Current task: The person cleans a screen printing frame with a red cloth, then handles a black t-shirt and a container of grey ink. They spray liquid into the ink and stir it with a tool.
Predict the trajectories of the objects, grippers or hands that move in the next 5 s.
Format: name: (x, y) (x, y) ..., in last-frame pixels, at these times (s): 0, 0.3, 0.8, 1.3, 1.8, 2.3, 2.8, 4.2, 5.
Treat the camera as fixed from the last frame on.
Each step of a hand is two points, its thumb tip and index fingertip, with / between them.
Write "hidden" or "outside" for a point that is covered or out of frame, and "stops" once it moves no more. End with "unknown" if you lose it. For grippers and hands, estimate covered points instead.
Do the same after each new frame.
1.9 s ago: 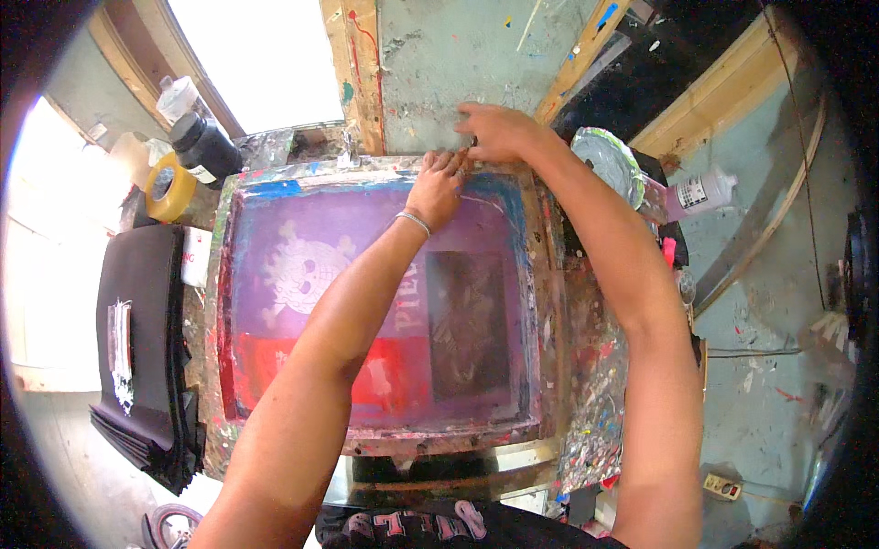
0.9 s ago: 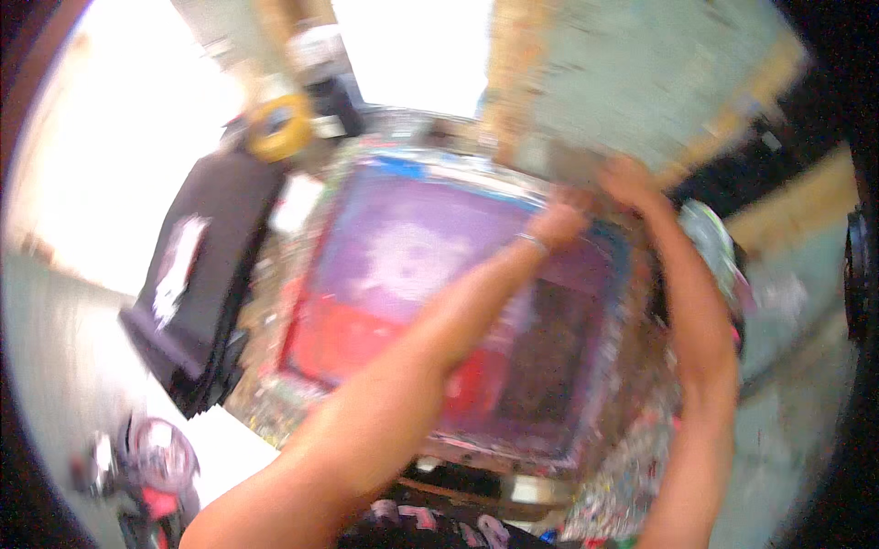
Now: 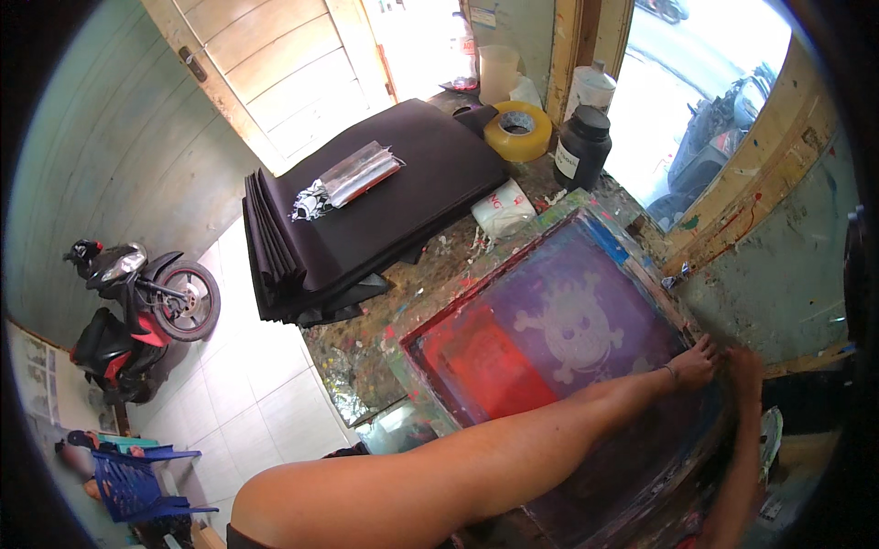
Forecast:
wooden screen printing frame with purple mesh: (577, 377) (578, 376) (580, 378) (574, 372) (597, 400) (575, 374) (574, 372) (715, 404) (588, 388)
left hand: (700, 377)/(710, 363) (703, 379)/(714, 363) (703, 381)/(712, 363) (703, 387)/(712, 369) (509, 357)/(538, 320) (403, 342)/(407, 300) (405, 353)/(408, 311) (673, 323)/(647, 279) (453, 451)/(457, 417)
right hand: (726, 355)/(728, 354) (731, 351)/(737, 353) (737, 342)/(733, 363) (733, 346)/(732, 361) (728, 342)/(730, 351) (733, 343)/(728, 363) (738, 350)/(733, 375) outside outside

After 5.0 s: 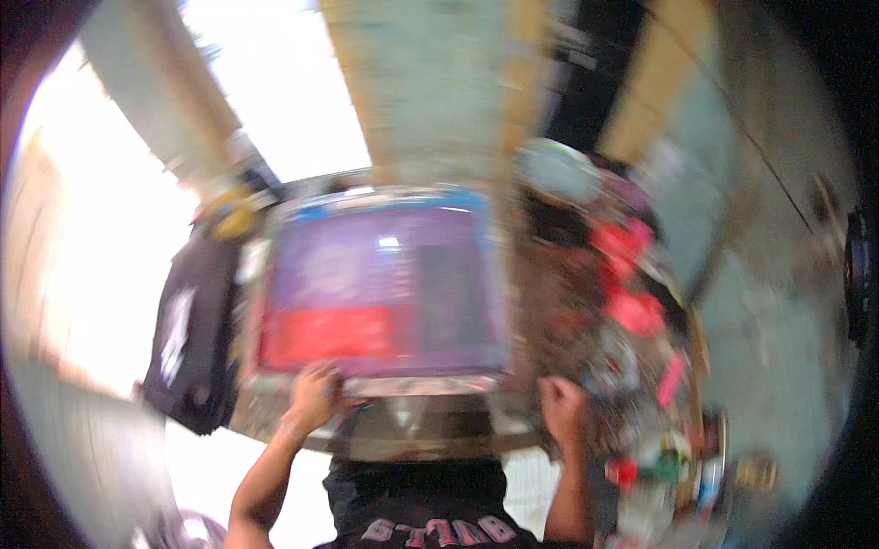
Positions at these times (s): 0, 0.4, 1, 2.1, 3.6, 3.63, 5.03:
wooden screen printing frame with purple mesh: (380, 285) (367, 294) (364, 293) (324, 287) (403, 191) (405, 187) (319, 147)
whitish plastic solvent bottle: (249, 145) (249, 145) (249, 145) (253, 110) (530, 340) (528, 337) (533, 464)
left hand: (359, 400)/(339, 381) (369, 395)/(351, 375) (358, 394)/(342, 371) (285, 407)/(256, 401) (235, 201)/(225, 214) (231, 197)/(223, 204) (202, 181)/(201, 170)
right hand: (544, 384)/(546, 383) (560, 368)/(562, 375) (527, 343)/(528, 350) (261, 94)/(275, 71) (505, 356)/(522, 320) (503, 356)/(523, 317) (530, 471)/(549, 477)

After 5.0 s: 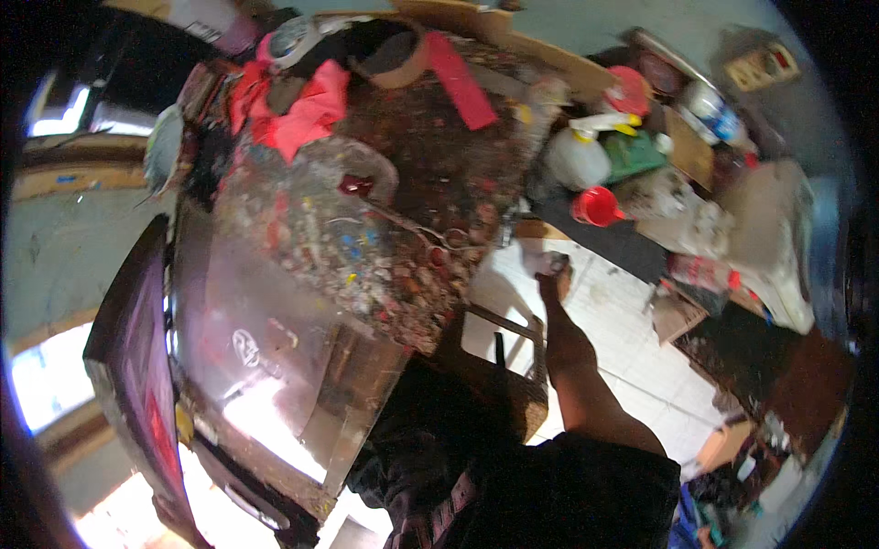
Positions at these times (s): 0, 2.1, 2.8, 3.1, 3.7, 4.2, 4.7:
wooden screen printing frame with purple mesh: (137, 350) hidden (126, 316) (121, 339) (118, 352) stops
small red cloth scrap: (254, 103) (282, 132) (192, 115) (289, 381) (261, 355) (275, 365) (236, 324)
right hand: (538, 275)/(560, 259) (307, 135)/(285, 105) (194, 127)/(194, 110) (304, 361)/(282, 361) (270, 340)/(264, 342) (270, 340)/(266, 342) (260, 328)/(259, 329)

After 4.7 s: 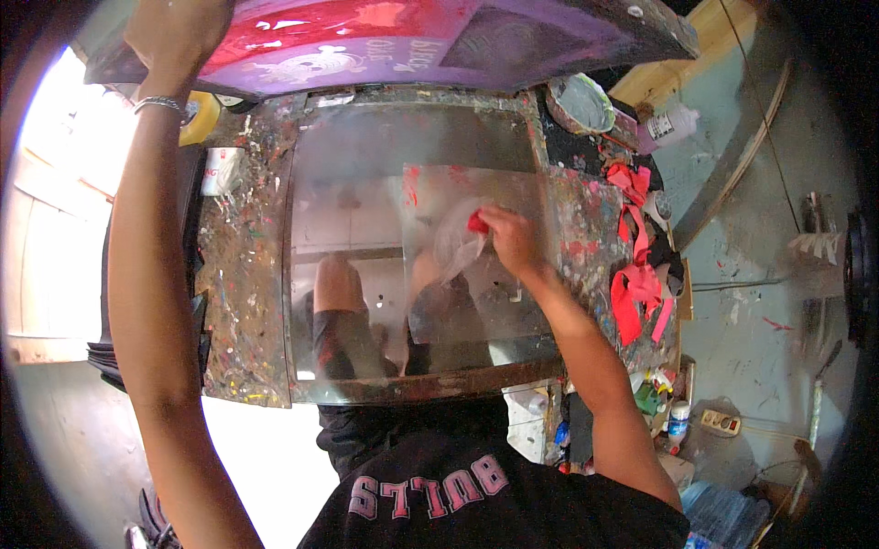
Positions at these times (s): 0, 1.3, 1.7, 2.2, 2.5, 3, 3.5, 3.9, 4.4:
wooden screen printing frame with purple mesh: (391, 38) (391, 37) (406, 39) (404, 28) (402, 37) (405, 34) (371, 17) (390, 26) (402, 33)
small red cloth scrap: (479, 221) (438, 300) (435, 275) (435, 262) (436, 266) (434, 293) (658, 330) (657, 337) (657, 337)
larger red cloth scrap: (633, 295) (633, 295) (633, 295) (633, 295) (633, 295) (633, 295) (633, 295) (628, 288) (503, 253)
right hand: (474, 244)/(466, 240) (446, 299)/(438, 291) (448, 272)/(438, 268) (453, 249)/(441, 247) (445, 267)/(432, 265) (437, 297)/(429, 295) (657, 332)/(666, 317) (636, 281)/(638, 270) (524, 263)/(514, 227)

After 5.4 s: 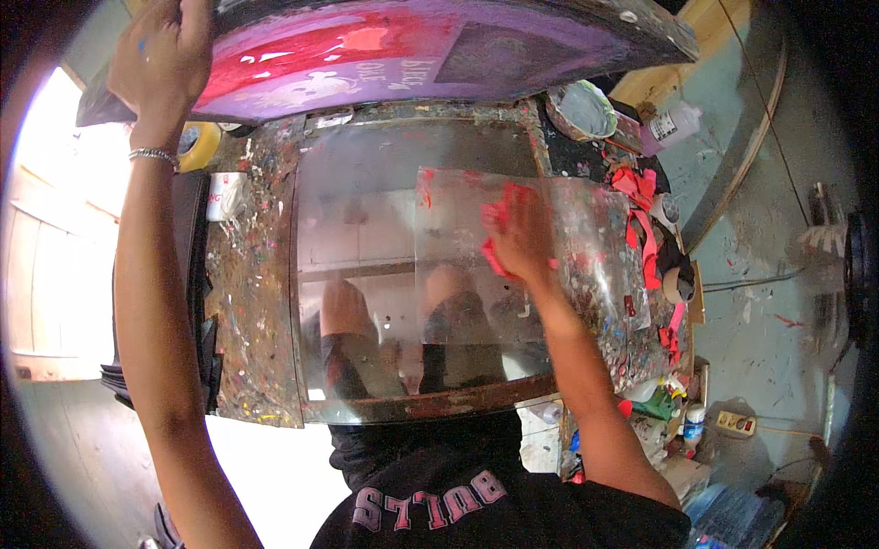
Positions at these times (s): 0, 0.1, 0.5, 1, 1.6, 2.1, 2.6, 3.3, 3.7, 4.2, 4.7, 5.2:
wooden screen printing frame with purple mesh: (385, 58) (394, 55) (397, 50) (398, 40) (396, 32) (407, 62) (392, 51) (384, 53) (386, 52) (386, 64) (386, 61) (377, 54)
larger red cloth scrap: (505, 231) (435, 253) (538, 246) (436, 303) (463, 261) (425, 314) (467, 322) (662, 247) stops
large glass plate: (423, 264) (423, 264) (423, 264) (423, 264) (423, 264) (423, 264) (423, 264) (423, 264) (423, 264) (430, 266) (417, 274) (418, 289)
left hand: outside outside outside outside outside/(196, 5) (184, 22)/(184, 30) (184, 17)/(174, 22) (185, 12)/(178, 8) (198, 4)/(186, 2) (204, 26)/(201, 10) outside/(200, 22) (219, 1)/outside
right hand: (485, 229)/(503, 198) (431, 261)/(440, 225) (520, 246)/(526, 221) (446, 305)/(434, 296) (462, 279)/(456, 258) (447, 310)/(438, 291) (456, 339)/(442, 332) (484, 343)/(494, 312) (490, 405)/(473, 415) (461, 394)/(453, 408) (465, 399)/(456, 411) (479, 401)/(474, 404)

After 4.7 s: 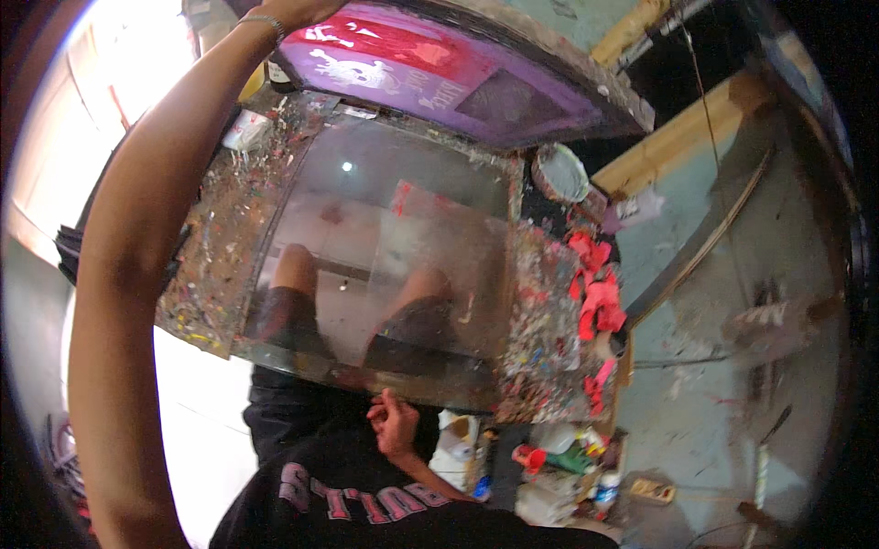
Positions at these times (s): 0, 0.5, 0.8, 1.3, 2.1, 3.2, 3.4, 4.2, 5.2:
wooden screen printing frame with purple mesh: (439, 71) (434, 66) (433, 74) (437, 143) (376, 209) (370, 205) (356, 199) (386, 46) (407, 220)
large glass plate: (385, 254) (385, 258) (391, 287) (437, 296) stops
small metal squeegee: hidden hidden hidden hidden (133, 169) (133, 169) (133, 169) (137, 167) (323, 123)
left hand: outside outside outside (314, 131)/(300, 74) (308, 310)/(297, 268) (324, 308)/(313, 279) (329, 297)/(321, 269) (151, 176)/(126, 163) (300, 165)/(292, 82)
right hand: (389, 392)/(376, 403) (401, 398)/(395, 402) (397, 422)/(386, 427) (448, 449)/(425, 453) (517, 380)/(507, 375) (496, 361)/(492, 353) (468, 330)/(487, 305) (549, 87)/(571, 63) (411, 327)/(431, 301)

